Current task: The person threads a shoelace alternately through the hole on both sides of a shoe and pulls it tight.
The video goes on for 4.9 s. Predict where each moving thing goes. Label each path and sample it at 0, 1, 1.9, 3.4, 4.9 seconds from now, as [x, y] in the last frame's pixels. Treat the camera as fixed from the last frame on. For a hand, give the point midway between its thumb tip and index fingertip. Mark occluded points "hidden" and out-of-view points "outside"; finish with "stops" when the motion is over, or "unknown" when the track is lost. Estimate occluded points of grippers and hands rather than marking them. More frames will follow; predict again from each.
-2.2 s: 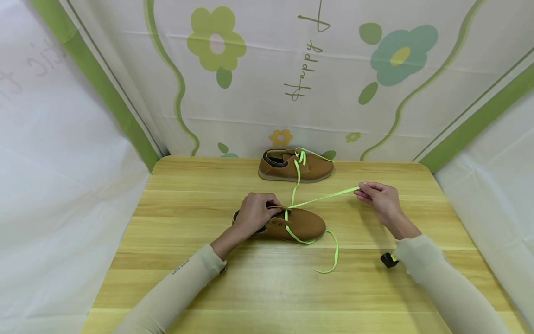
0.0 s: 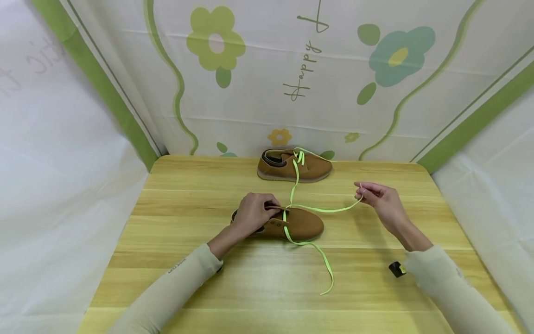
left hand: [280, 211] [275, 220] [274, 225] stops
right hand: [360, 187] [331, 207] [297, 233] [282, 227] [290, 205]

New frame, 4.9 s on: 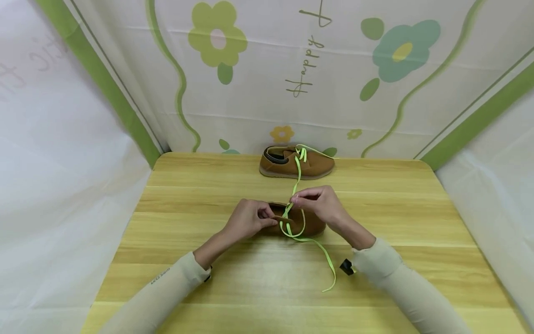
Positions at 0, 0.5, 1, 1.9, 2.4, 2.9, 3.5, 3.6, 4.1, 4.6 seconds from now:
left hand: [275, 224] [276, 224] [275, 221] [276, 219] [276, 218] [276, 218] [277, 218] [277, 219] [274, 212] [272, 208]
right hand: [292, 202] [320, 181] [339, 169] [356, 161] [327, 185] [286, 235] [270, 263] [270, 265] [271, 277] [292, 274]

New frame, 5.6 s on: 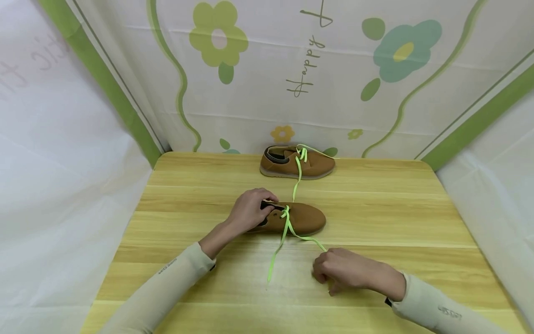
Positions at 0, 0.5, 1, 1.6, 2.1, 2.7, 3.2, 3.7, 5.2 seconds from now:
right hand: [332, 290] [339, 283] [327, 276] [311, 232] [304, 206] [292, 198] [288, 200] [285, 204] [283, 200]

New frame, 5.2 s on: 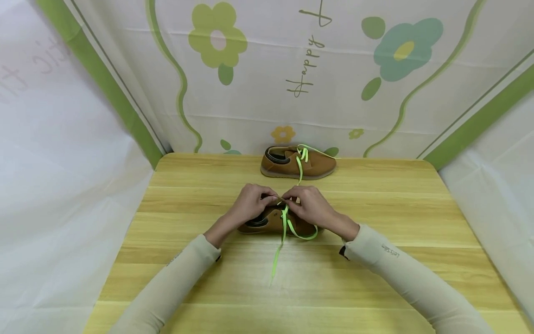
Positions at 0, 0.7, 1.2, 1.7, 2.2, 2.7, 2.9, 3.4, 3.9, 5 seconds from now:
left hand: [278, 200] [277, 199] [278, 200] [278, 201] [279, 206] [279, 208] [279, 207] [279, 207] [278, 208] [271, 217]
right hand: [283, 201] [281, 204] [282, 203] [296, 198] [311, 201] [335, 192] [340, 189] [362, 176] [358, 177] [320, 184]

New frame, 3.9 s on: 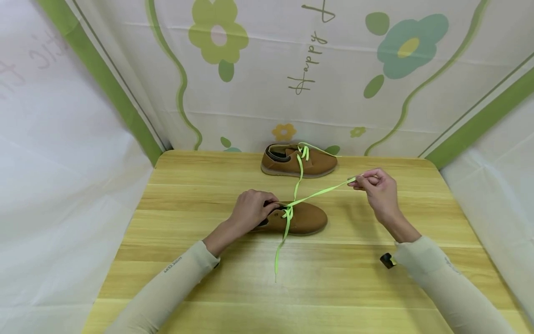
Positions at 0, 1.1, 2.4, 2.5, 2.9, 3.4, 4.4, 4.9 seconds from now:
neon green shoelace: [289, 212] [289, 212] [289, 212] [289, 212] [288, 214] [286, 220] [291, 229] [293, 230]
left hand: [279, 206] [272, 216] [271, 224] stops
right hand: [360, 176] [321, 183] [293, 201] [292, 203] [286, 208] [281, 214] stops

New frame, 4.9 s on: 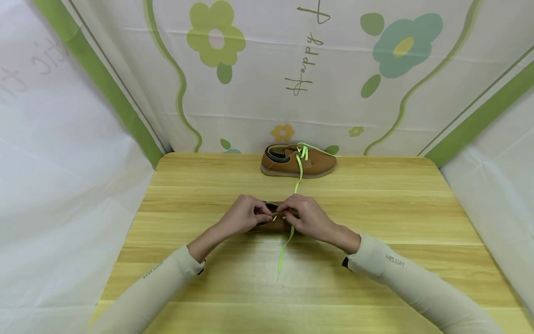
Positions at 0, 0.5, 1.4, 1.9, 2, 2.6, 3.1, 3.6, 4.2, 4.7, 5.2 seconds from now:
neon green shoelace: [292, 229] [289, 217] stops
left hand: [271, 221] [271, 220] [273, 221] [273, 222] [273, 222] [273, 221] [273, 219] [273, 218] [269, 203] stops
right hand: [280, 213] [276, 221] [297, 215] [327, 209] [333, 207] [348, 207] [347, 206] [332, 210] [293, 234] [273, 249] [271, 261]

